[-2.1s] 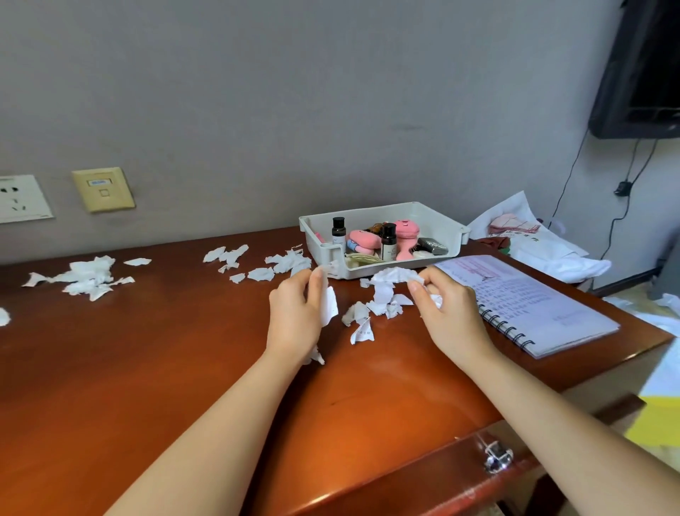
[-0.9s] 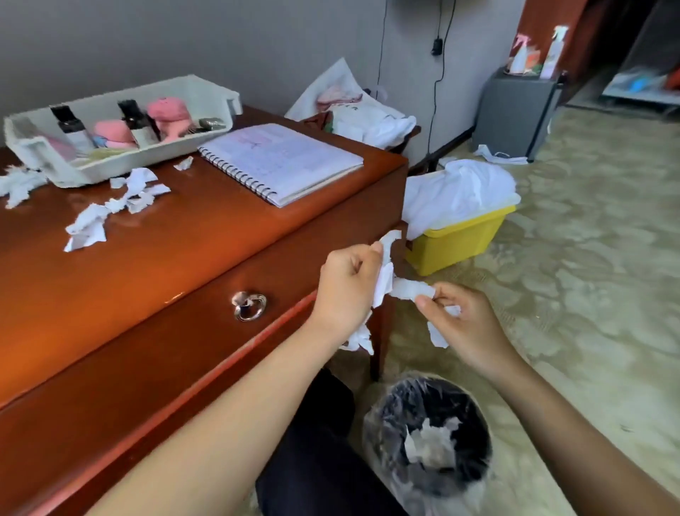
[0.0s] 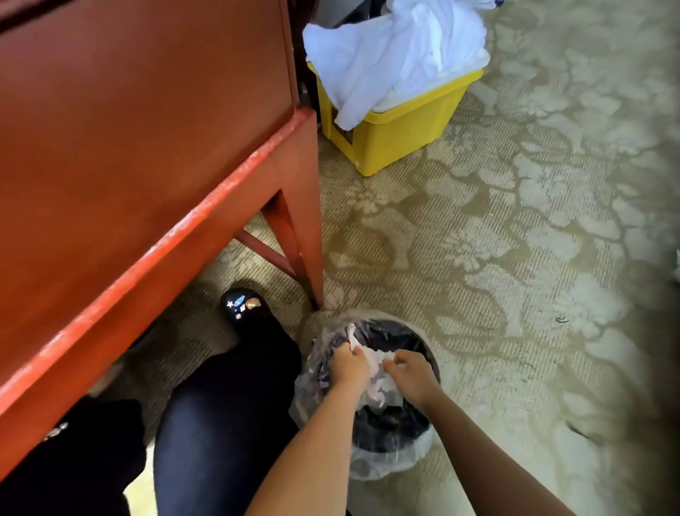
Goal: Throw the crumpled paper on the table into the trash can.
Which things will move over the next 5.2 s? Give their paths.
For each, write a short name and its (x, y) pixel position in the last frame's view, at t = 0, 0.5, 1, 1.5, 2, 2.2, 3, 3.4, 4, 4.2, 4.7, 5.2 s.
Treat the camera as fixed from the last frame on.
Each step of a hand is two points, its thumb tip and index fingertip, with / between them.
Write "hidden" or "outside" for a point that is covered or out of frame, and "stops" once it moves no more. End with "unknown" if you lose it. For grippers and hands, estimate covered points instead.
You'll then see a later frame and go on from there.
bunch of white paper scraps: (364, 356) (367, 396) stops
bunch of white paper scraps: (384, 359) (387, 392) stops
left hand: (352, 347)/(356, 355) (369, 356)/(362, 347) (305, 360)/(307, 310) unknown
right hand: (385, 360)/(402, 372) (386, 356)/(385, 348) (330, 315)/(328, 282) unknown

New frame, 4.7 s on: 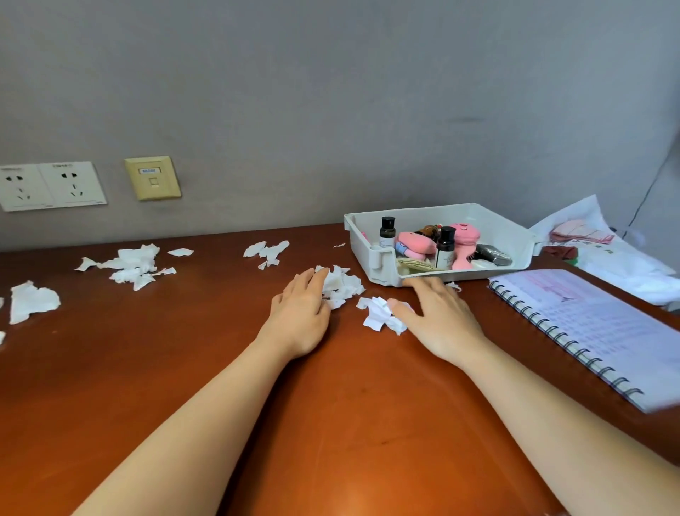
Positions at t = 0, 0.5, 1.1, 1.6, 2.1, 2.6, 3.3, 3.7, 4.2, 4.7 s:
bunch of white paper scraps: (339, 285) (342, 285) (338, 297) (328, 311) (379, 331) outside outside outside outside outside
bunch of white paper scraps: (382, 315) (387, 315) (363, 315) (369, 319) (477, 317) outside outside outside outside outside
left hand: (324, 296)/(325, 264) (335, 294)/(337, 284) (329, 290)/(326, 301) (315, 283)/(302, 313) (363, 283)/(329, 331) outside outside outside outside outside
right hand: (389, 297)/(402, 276) (391, 288)/(431, 275) (351, 312)/(348, 296) (365, 303)/(381, 325) (474, 274)/(511, 327) outside outside outside outside outside

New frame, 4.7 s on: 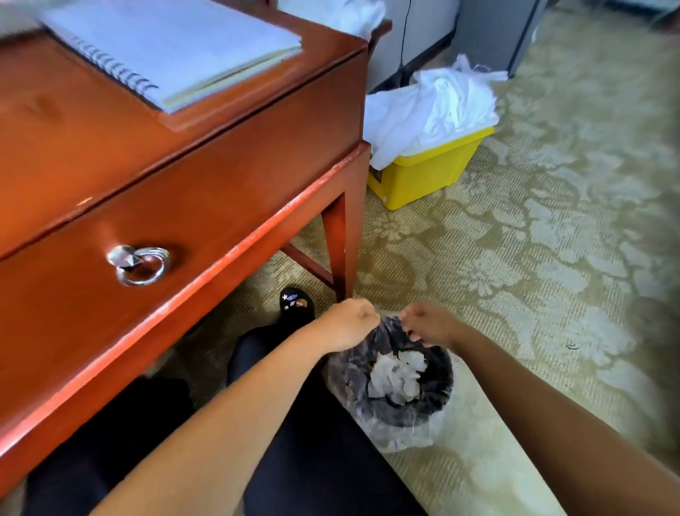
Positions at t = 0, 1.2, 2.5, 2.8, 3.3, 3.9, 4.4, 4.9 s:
left hand: (381, 313)/(380, 319) outside outside outside outside unknown
right hand: (406, 318)/(408, 331) outside outside outside outside outside outside outside

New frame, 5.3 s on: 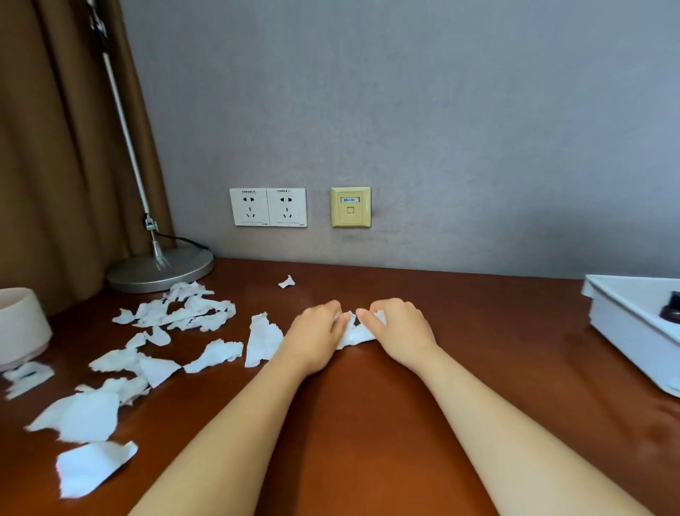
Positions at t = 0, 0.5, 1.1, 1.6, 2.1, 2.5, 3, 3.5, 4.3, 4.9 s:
bunch of white paper scraps: (346, 330) (379, 401) outside hidden hidden hidden hidden hidden hidden hidden
bunch of white paper scraps: (367, 328) (456, 391) outside hidden hidden hidden hidden hidden hidden hidden
left hand: (346, 308)/(333, 325) (373, 352)/(355, 395) outside unknown
right hand: (359, 305)/(376, 332) (440, 364)/(467, 393) (646, 479)/outside unknown

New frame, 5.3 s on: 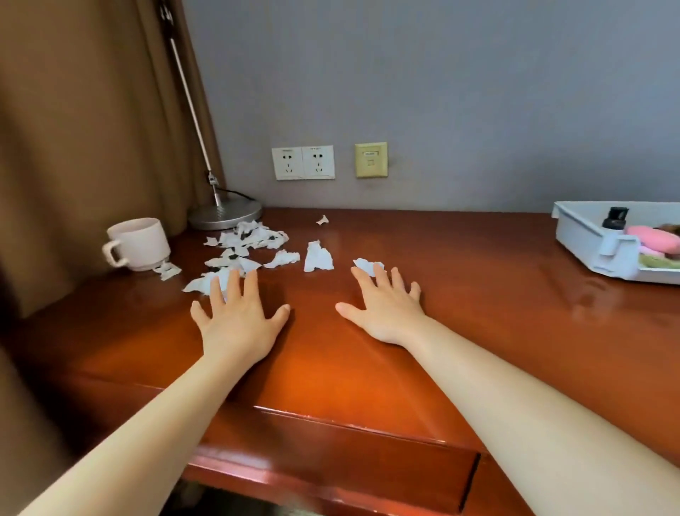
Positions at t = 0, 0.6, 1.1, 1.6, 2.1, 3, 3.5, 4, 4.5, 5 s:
bunch of white paper scraps: (220, 278) (259, 267) (253, 257) (264, 257) (256, 251) (256, 266) (373, 251) outside outside outside
bunch of white paper scraps: (318, 256) (302, 255) (285, 249) (281, 253) (284, 248) (338, 256) (429, 241) outside outside outside
left hand: (290, 299)/(253, 263) (274, 270)/(257, 243) (255, 256)/(234, 243) (256, 258)/(273, 248) (241, 249)/(244, 252) (245, 235)/(245, 239) (377, 207)/(368, 230) outside outside outside
right hand: (338, 300)/(354, 263) (291, 269)/(302, 239) (265, 259)/(276, 226) (271, 254)/(266, 234) (277, 242)/(288, 256) (332, 233)/(332, 257) (405, 203)/(430, 240) outside outside outside

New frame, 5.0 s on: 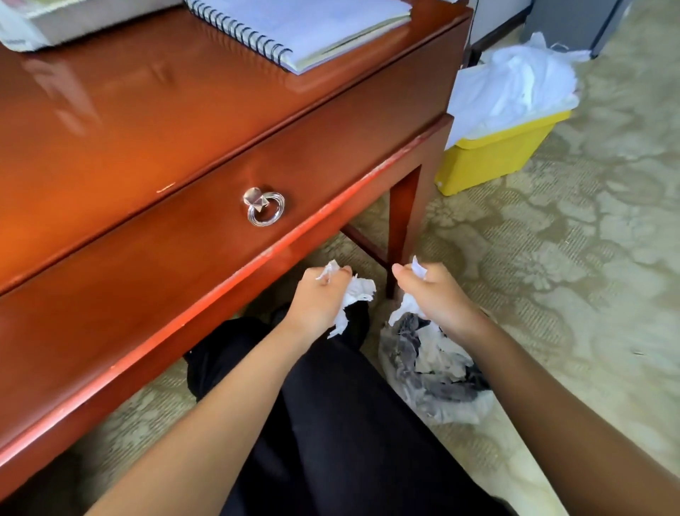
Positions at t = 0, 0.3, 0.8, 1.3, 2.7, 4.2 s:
bunch of white paper scraps: (351, 293) (412, 309) (446, 337) (433, 351) hidden hidden
bunch of white paper scraps: (412, 294) (436, 298) (464, 331) (450, 352) hidden hidden
left hand: (348, 267)/(341, 289) (409, 293)/(401, 304) (447, 313)/(434, 317) (404, 298)/(405, 296) outside outside
right hand: (395, 264)/(411, 287) (427, 282)/(427, 298) (454, 314)/(452, 332) (434, 301)/(429, 314) outside outside

